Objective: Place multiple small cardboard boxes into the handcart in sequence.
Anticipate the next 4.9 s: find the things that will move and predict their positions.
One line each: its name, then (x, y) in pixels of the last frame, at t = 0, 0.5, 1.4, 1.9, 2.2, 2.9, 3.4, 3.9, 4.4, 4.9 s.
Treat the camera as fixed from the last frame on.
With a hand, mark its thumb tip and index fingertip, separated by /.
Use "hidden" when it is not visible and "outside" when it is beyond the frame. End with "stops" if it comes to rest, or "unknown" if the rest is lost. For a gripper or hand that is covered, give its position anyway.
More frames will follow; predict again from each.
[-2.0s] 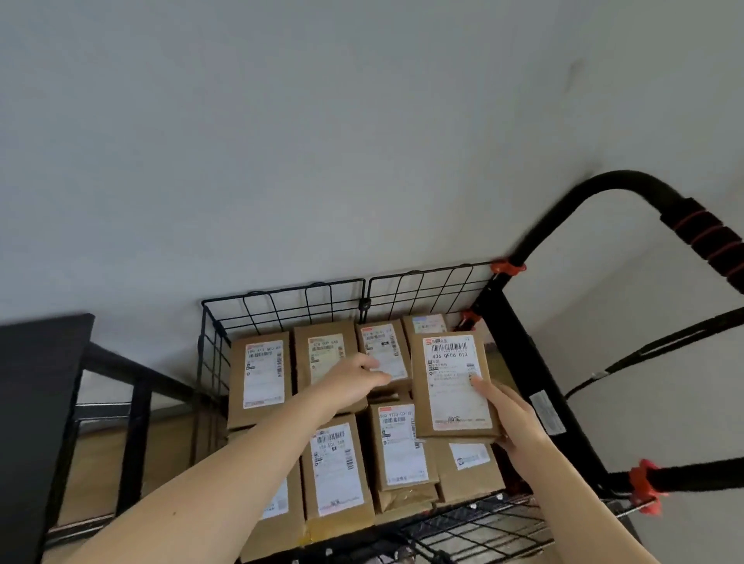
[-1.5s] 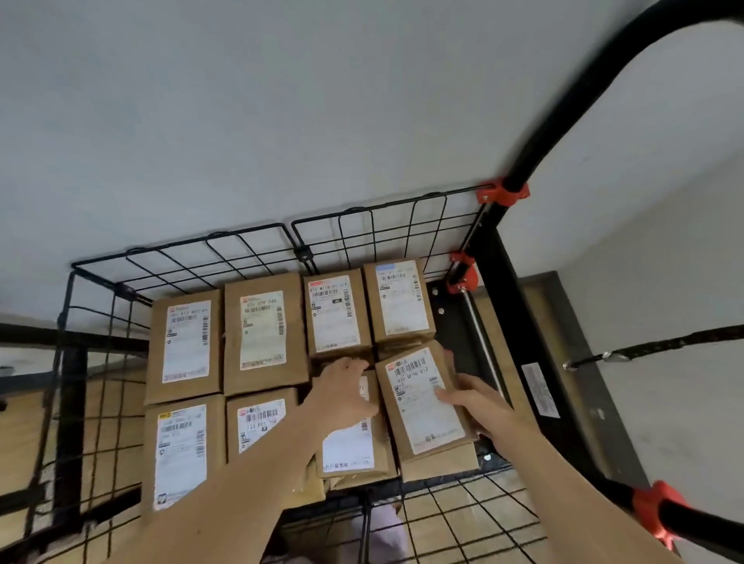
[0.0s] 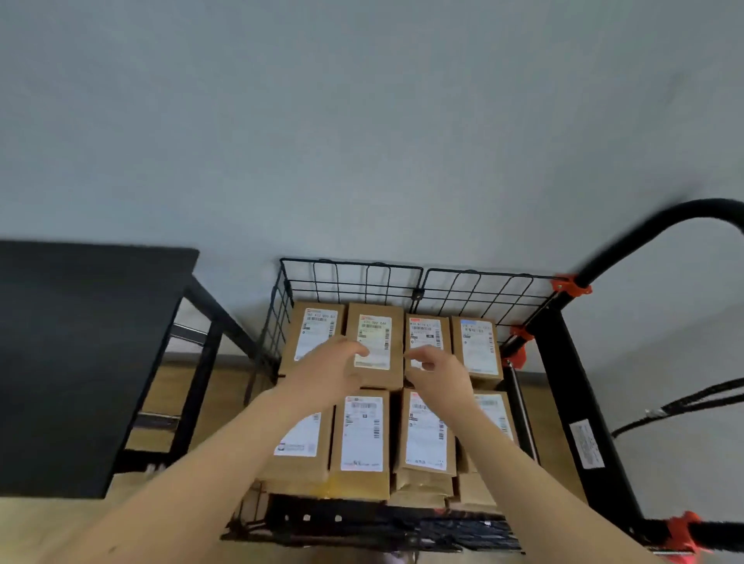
small cardboard box with blue-marked label: hidden outside outside outside outside outside outside (310, 446) (350, 443) (340, 503)
left hand: (363, 372)/(370, 346) outside/(24, 402) outside outside outside outside (43, 396)/(87, 383) (300, 395)/(305, 391) (344, 400)/(332, 413) (325, 491)/(321, 488)
right hand: (413, 366)/(404, 348) (122, 409)/(113, 392) outside outside outside outside (63, 471)/(152, 371) (364, 417)/(403, 380) (367, 429)/(389, 411) (358, 503)/(366, 464)

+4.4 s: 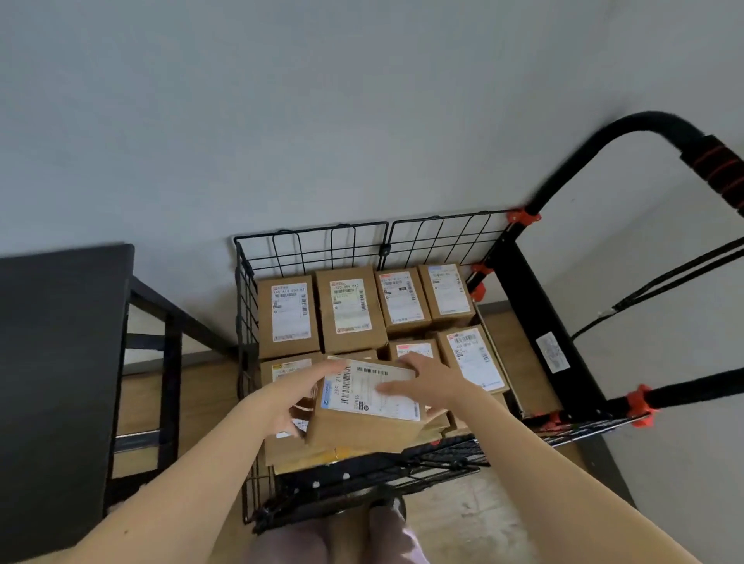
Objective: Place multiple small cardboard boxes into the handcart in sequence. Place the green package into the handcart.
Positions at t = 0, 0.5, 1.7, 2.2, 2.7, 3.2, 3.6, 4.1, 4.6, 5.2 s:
small cardboard box with blue-marked label: (366, 405) (364, 462) (381, 456) stops
left hand: (349, 366)/(336, 382) (347, 455)/(340, 453) (361, 445)/(337, 439) (316, 468)/(314, 470) (333, 465)/(332, 470) (331, 449)/(331, 459) (335, 410)/(331, 391) (250, 378)/(257, 350) outside outside
right hand: (377, 388)/(390, 366) (380, 456)/(376, 420) (391, 430)/(409, 423) (390, 433)/(406, 437) (389, 434)/(408, 438) (408, 411)/(429, 425) (423, 385)/(413, 381) (320, 362)/(305, 350) outside outside

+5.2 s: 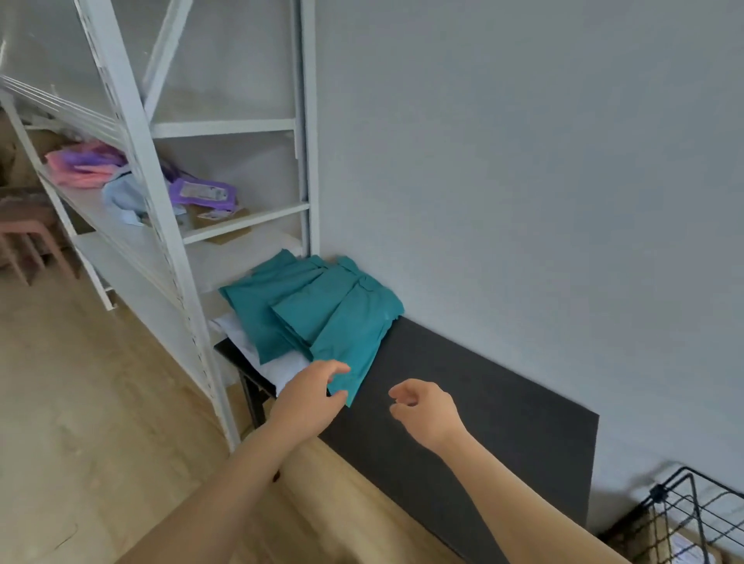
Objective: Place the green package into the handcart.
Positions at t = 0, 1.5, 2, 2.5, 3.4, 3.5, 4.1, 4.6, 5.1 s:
green package with red-marked 777 label: (312, 302) (374, 314) (395, 362) (400, 367) (495, 402) (524, 413) outside outside outside
green package with red-marked label: (358, 326) (409, 363) (437, 394) (447, 396) (583, 443) (624, 461) outside outside outside
left hand: (347, 384)/(350, 360) (377, 322)/(393, 305) (391, 350)/(383, 336) (417, 360)/(394, 330) (493, 367)/(489, 363) (519, 376)/(515, 371) outside outside outside
right hand: (394, 399)/(389, 387) (423, 344)/(436, 329) (450, 381)/(462, 377) (434, 371)/(438, 372) (581, 451)/(577, 447) (626, 476)/(618, 472) outside outside outside

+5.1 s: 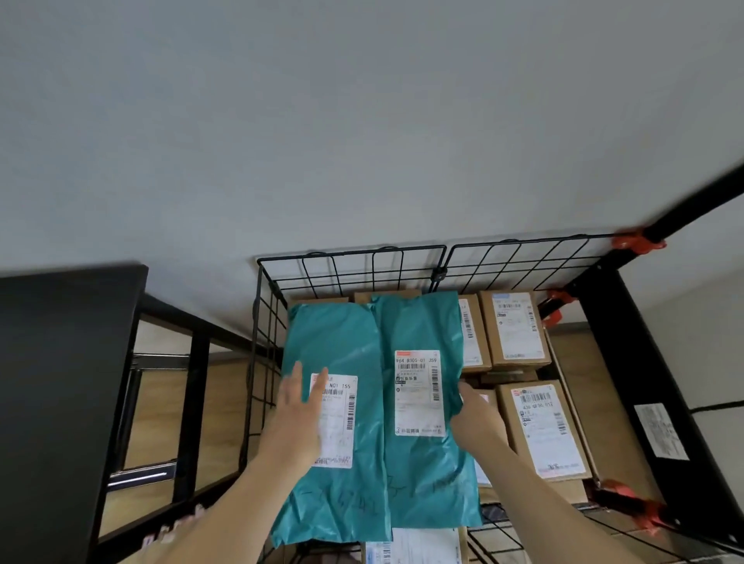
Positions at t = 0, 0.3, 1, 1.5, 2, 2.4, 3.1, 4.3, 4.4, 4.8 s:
green package with red-marked 777 label: (335, 421) (255, 441) stops
left hand: (309, 425)/(322, 358) (330, 429)/(348, 363) (336, 436)/(351, 367) (313, 409)/(325, 371) outside outside outside outside outside outside
right hand: (461, 413)/(453, 381) (474, 419)/(462, 382) (413, 423)/(408, 367) (398, 394)/(394, 351) (113, 452)/(117, 410) outside outside outside outside outside

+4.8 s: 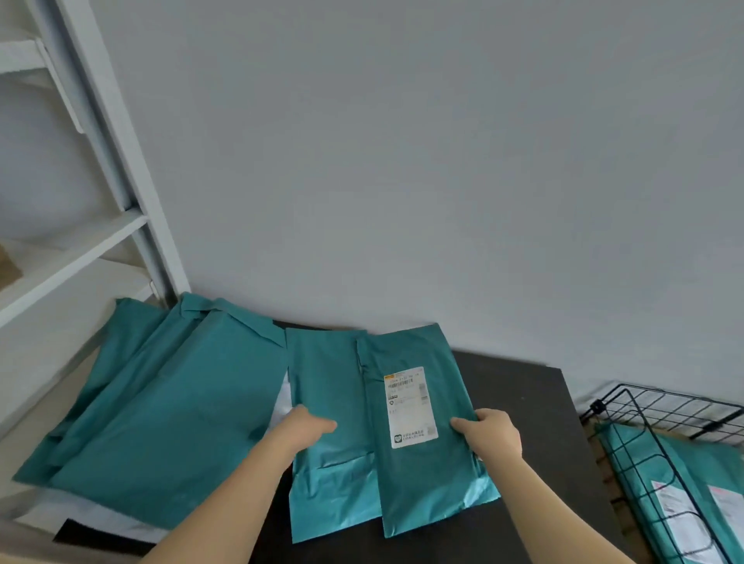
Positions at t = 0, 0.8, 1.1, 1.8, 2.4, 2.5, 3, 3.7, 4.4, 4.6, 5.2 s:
green package with yellow-marked label: (423, 424) (489, 414) (509, 388) (549, 431) (532, 430) (518, 446) (512, 457) (567, 475) (654, 505) outside outside
green package with yellow-marked label: (332, 430) (404, 401) (395, 319) (396, 379) (415, 422) (408, 423) (389, 436) (428, 491) (506, 465) (607, 459) outside
left hand: (336, 422)/(314, 417) (354, 391)/(377, 376) (389, 293)/(388, 299) (386, 379)/(374, 371) (414, 417)/(414, 393) (411, 418)/(411, 379) (398, 442)/(384, 373) (409, 440)/(391, 434) (485, 416)/(479, 408) (573, 421)/(588, 417) outside
right hand: (455, 420)/(458, 428) (550, 419)/(538, 411) (574, 422)/(560, 411) (627, 481)/(609, 463) (616, 475)/(594, 466) (594, 487)/(572, 476) (577, 501)/(562, 491) (641, 519)/(628, 509) outside/(717, 558) outside outside

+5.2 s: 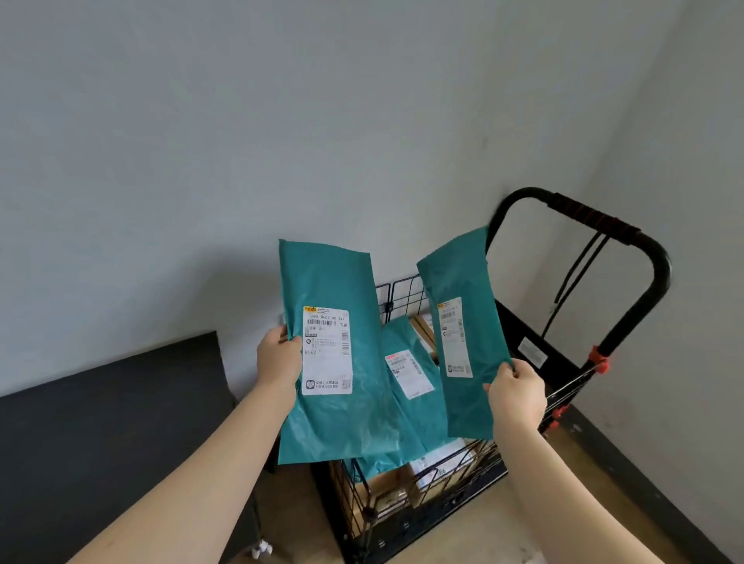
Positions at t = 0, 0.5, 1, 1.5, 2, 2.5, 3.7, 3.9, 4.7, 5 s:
green package with yellow-marked label: (465, 337) (492, 318) (467, 332) (468, 349) (457, 347) (456, 349) (456, 349) (456, 349) hidden hidden
green package with yellow-marked label: (334, 354) (413, 345) (419, 362) (425, 367) (420, 369) (417, 369) (417, 369) (417, 369) hidden hidden
left hand: (297, 339)/(305, 325) (384, 329)/(387, 323) (397, 352)/(393, 349) (420, 368)/(394, 341) (399, 372)/(391, 354) (430, 386)/(408, 349) (303, 418)/(291, 394) (208, 491)/(195, 460) outside outside
right hand: (512, 365)/(495, 360) (536, 327)/(528, 325) (507, 332)/(498, 332) (480, 350)/(483, 333) (475, 356)/(463, 333) (473, 356)/(456, 336) (347, 383)/(334, 386) (267, 428)/(251, 434) outside outside

